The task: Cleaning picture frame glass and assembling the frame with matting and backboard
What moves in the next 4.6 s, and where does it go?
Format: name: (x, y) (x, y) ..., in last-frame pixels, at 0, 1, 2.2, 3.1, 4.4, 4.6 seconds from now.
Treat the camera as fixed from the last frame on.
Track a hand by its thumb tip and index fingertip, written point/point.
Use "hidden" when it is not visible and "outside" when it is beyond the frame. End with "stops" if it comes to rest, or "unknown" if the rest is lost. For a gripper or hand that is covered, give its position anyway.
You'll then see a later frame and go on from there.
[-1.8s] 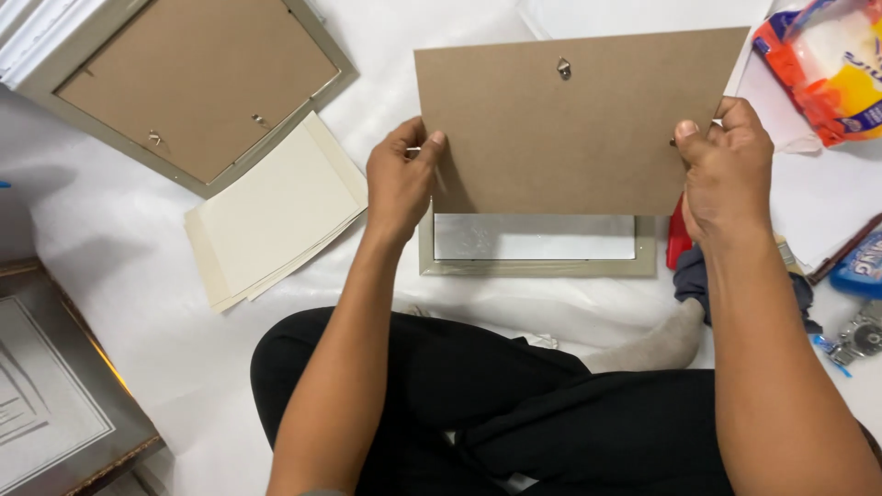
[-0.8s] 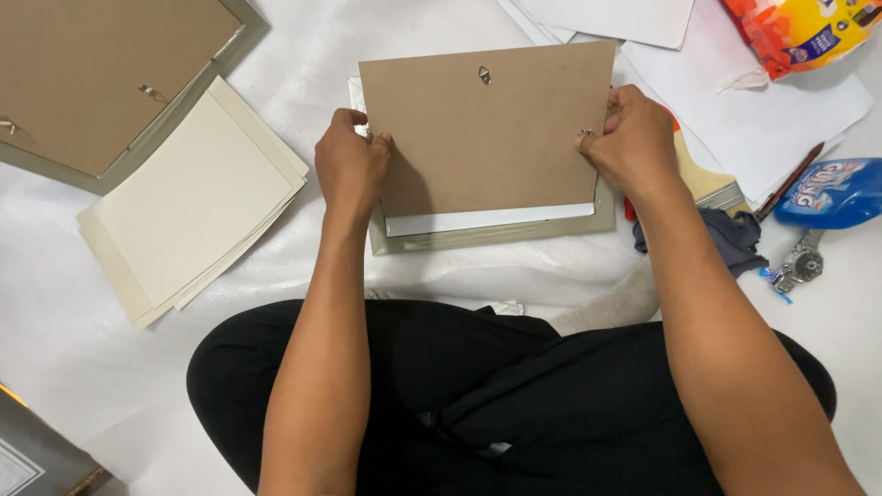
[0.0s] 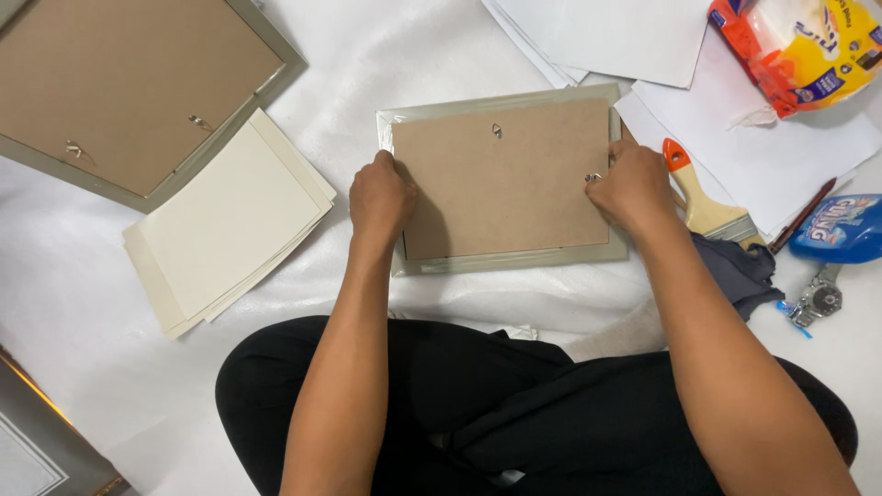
left hand: (398, 188)/(393, 173) (430, 199)/(391, 156) (425, 165)/(390, 155) (528, 286)/(529, 252) (533, 283)/(528, 276) (533, 286)/(532, 271)
right hand: (600, 189)/(610, 161) (603, 183)/(603, 170) (601, 138)/(604, 131) (613, 142)/(608, 129) (605, 170)/(607, 161) (595, 169)/(607, 151)

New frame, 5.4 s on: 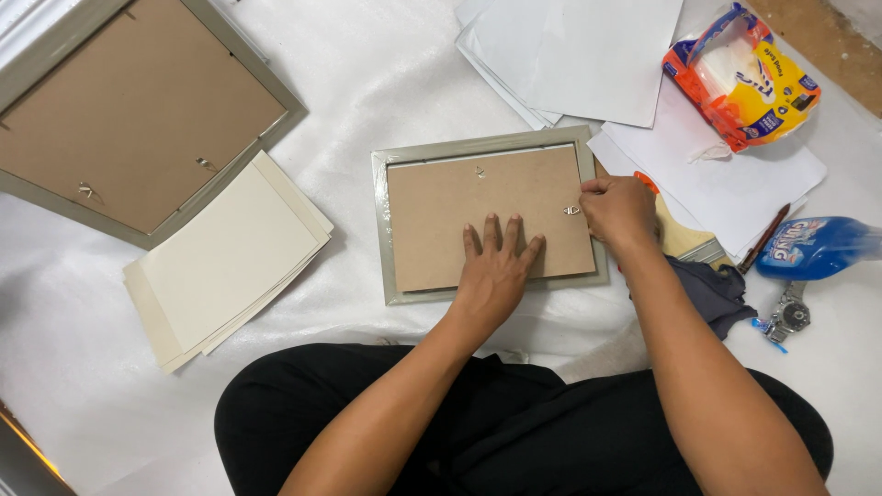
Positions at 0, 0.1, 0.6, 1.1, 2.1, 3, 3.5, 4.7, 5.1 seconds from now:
dark gray cloth: (704, 295) (704, 295) (704, 295) (704, 295) (704, 295) (704, 295) (704, 295) (667, 297) (526, 239)
left hand: (513, 269)/(537, 238) (511, 270)/(536, 240) (513, 275)/(526, 242) (502, 265)/(517, 234) (405, 284)/(413, 217) (377, 221)/(361, 208) (407, 225)/(372, 212) (420, 205)/(381, 169) (523, 254)/(520, 218)
right hand: (591, 205)/(585, 196) (594, 204)/(586, 196) (613, 220)/(593, 205) (580, 238)/(586, 216) (571, 236)/(590, 206) (590, 221)/(581, 201) (561, 244)/(558, 223) (654, 269)/(673, 246) (532, 230)/(536, 215)

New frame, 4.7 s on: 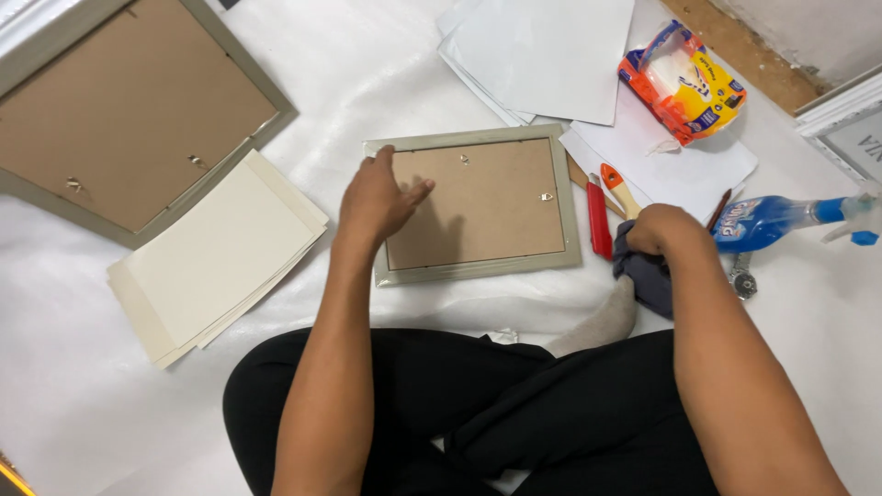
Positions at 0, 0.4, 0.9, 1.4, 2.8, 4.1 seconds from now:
dark gray cloth: (648, 273) (532, 205) (511, 274) (543, 325) (549, 332) (549, 332)
paintbrush with orange-tipped handle: (627, 201) (627, 201) (646, 236) (618, 173) (574, 139) (382, 148)
left hand: (428, 184)/(388, 154) (529, 220)/(523, 191) (500, 279)/(504, 263) (533, 346)/(523, 332) (570, 341)/(546, 277) (562, 335)/(550, 272)
right hand: (635, 247)/(649, 229) (536, 199)/(538, 187) (629, 216)/(655, 203) (615, 156)/(639, 157) (581, 164)/(578, 144) (407, 146)/(405, 135)

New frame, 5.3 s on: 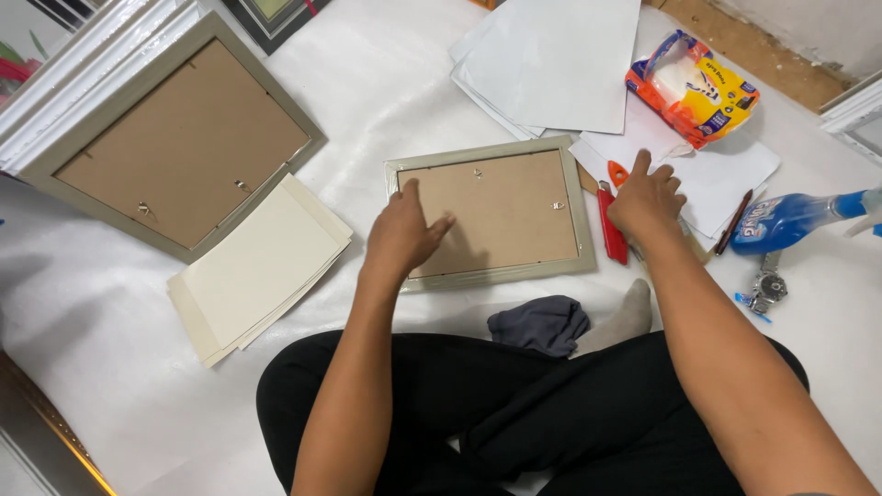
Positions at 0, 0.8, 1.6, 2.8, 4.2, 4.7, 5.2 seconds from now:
brown backboard with metal hangers: (485, 214) (485, 214) (492, 199) (571, 175) hidden hidden hidden
silver picture frame with olive back: (487, 214) (486, 214) (496, 200) (582, 169) (446, 184) (451, 159) (445, 160)
dark gray cloth: (539, 325) (539, 325) (539, 325) (539, 325) (496, 283) (466, 248) (431, 202)
paintbrush with orange-tipped handle: (637, 211) (657, 235) stops
left hand: (449, 222)/(413, 186) (442, 284)/(393, 228) (425, 211)/(387, 230) (529, 216)/(480, 200) (427, 211)/(429, 169) (435, 217)/(441, 173) (427, 221)/(423, 163)
right hand: (610, 188)/(648, 158) (578, 222)/(560, 203) (573, 198)/(586, 186) (672, 207)/(680, 133) (502, 287)/(502, 282) (462, 263)/(472, 239) (444, 219)/(431, 167)

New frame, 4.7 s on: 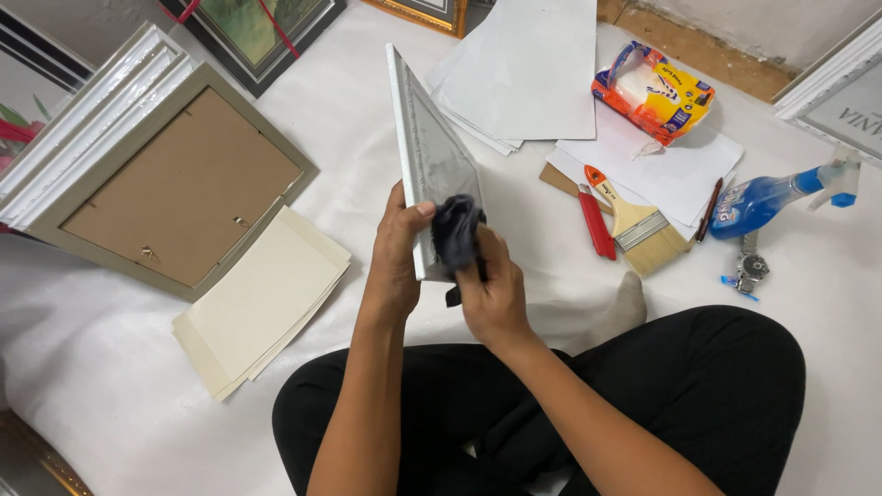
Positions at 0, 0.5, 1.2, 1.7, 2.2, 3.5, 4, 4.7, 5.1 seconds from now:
silver picture frame with olive back: (436, 165) (434, 165) (436, 187) (438, 178) (436, 179) (419, 175) (424, 182) (435, 180) (433, 180)
dark gray cloth: (458, 237) (425, 194) (469, 192) (440, 108) (481, 196) (405, 226) (434, 175) (470, 164) (458, 247)
left hand: (427, 212)/(428, 176) (421, 217)/(412, 169) (419, 223)/(407, 165) (419, 222)/(405, 162) (419, 222)/(406, 160) (402, 212)/(400, 163) (421, 220)/(409, 157) stops
right hand: (456, 249)/(462, 230) (435, 209)/(420, 167) (472, 190)/(476, 184) (439, 114)/(434, 109) (472, 178)/(488, 185) (417, 232)/(405, 204) (437, 196)/(432, 157) (481, 166)/(473, 156) (469, 260)/(447, 240)

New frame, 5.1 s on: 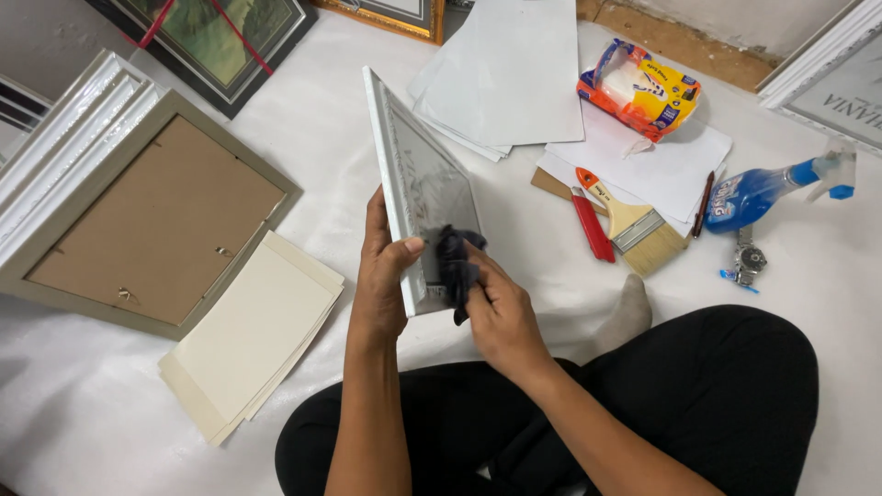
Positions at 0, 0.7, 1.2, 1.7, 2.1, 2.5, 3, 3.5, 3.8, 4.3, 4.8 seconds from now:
silver picture frame with olive back: (425, 200) (426, 213) (431, 210) (429, 200) (424, 206) (426, 204) (428, 201) (433, 199) (435, 206) (452, 198) (586, 169)
dark gray cloth: (456, 269) (470, 264) (403, 123) (474, 211) (472, 290) (467, 309) (403, 151) (475, 213) (505, 308) (652, 228) (652, 228)
left hand: (420, 249)/(399, 179) (409, 253)/(394, 190) (422, 255)/(405, 189) (420, 249)/(406, 185) (420, 246)/(406, 184) (423, 240)/(407, 181) (429, 236)/(413, 177) (424, 241)/(406, 180) (421, 244)/(405, 183) (397, 229)/(414, 181) (520, 224)/(509, 205)
right hand: (468, 280)/(444, 261) (483, 274)/(480, 249) (408, 140)/(398, 102) (485, 215)/(482, 196) (488, 293)/(475, 267) (473, 308)/(473, 283) (419, 175)/(405, 136) (477, 200)/(481, 191) (498, 277)/(495, 276) (524, 194)/(518, 175) (648, 141)/(599, 109)

